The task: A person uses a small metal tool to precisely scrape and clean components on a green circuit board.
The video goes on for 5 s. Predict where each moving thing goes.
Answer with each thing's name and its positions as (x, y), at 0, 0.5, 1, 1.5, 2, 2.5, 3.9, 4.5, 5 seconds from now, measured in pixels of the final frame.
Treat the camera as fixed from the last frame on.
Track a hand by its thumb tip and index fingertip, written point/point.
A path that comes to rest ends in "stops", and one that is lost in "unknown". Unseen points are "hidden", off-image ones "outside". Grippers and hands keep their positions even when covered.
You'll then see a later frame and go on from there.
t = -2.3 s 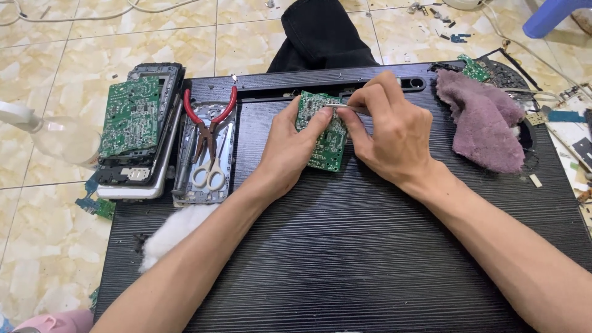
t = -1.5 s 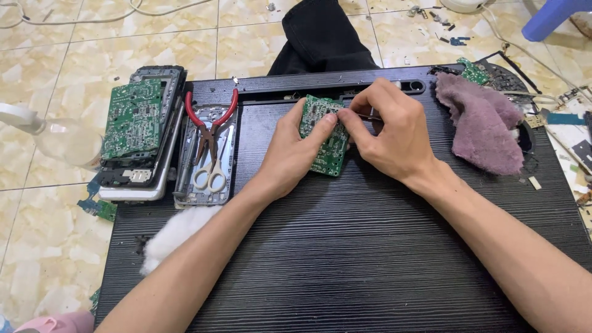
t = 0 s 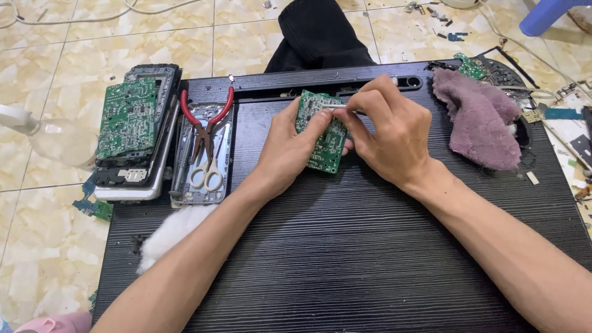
left hand: (330, 117)/(335, 105) (330, 116)/(332, 113) (328, 116)/(332, 114) (324, 114)/(328, 112) (321, 109)/(324, 106) (328, 112)/(332, 106) (321, 111)/(327, 111) (321, 110)/(326, 113) (319, 104)/(323, 100)
right hand: (338, 104)/(349, 108) (343, 102)/(355, 102) (338, 107)/(349, 107) (338, 108)/(347, 105) (336, 108)/(351, 116) (337, 107)/(356, 125) (338, 105)/(359, 113) (343, 103)/(357, 109) (341, 97)/(344, 106)

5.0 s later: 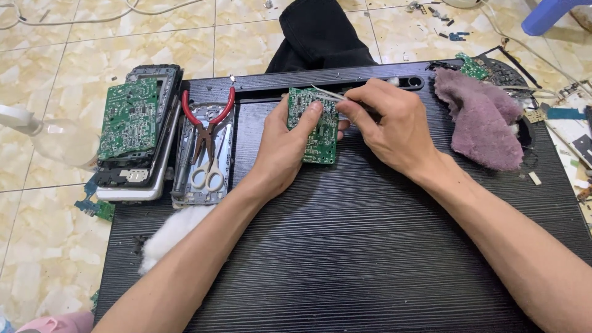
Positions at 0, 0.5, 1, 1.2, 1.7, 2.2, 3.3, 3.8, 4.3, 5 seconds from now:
metal tweezers: (344, 100) (357, 110) (357, 111) (358, 112) (356, 110) (354, 112) (352, 105) (336, 113) stops
left hand: (318, 103)/(322, 99) (328, 108)/(325, 92) (332, 113)/(331, 95) (328, 111)/(327, 94) (328, 110)/(323, 95) (325, 112)/(322, 96) (321, 108)/(317, 92) (316, 104)/(313, 91) stops
right hand: (340, 95)/(343, 105) (338, 105)/(349, 120) (339, 106)/(354, 127) (338, 106)/(357, 128) (339, 102)/(361, 124) (337, 103)/(361, 124) (336, 100)/(358, 122) (332, 108)/(356, 128) (330, 118)/(358, 131) (330, 116)/(358, 131)

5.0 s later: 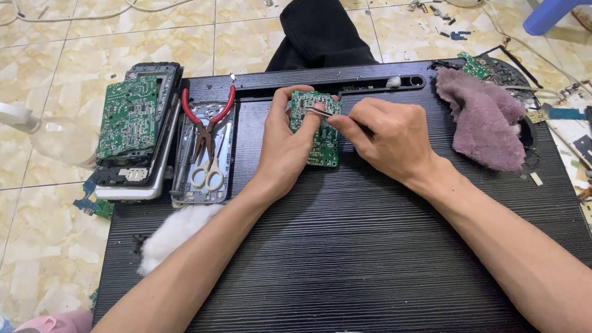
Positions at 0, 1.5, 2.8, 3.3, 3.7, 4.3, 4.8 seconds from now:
metal tweezers: (337, 117) (349, 112) (349, 112) (348, 114) stops

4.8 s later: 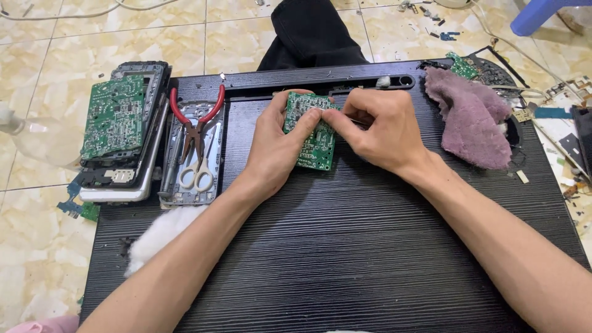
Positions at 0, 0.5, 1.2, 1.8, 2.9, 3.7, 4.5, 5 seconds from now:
left hand: (316, 110)/(312, 94) (319, 109)/(314, 89) (320, 110)/(317, 89) (322, 114)/(317, 96) (320, 115)/(314, 98) (323, 115)/(319, 100) stops

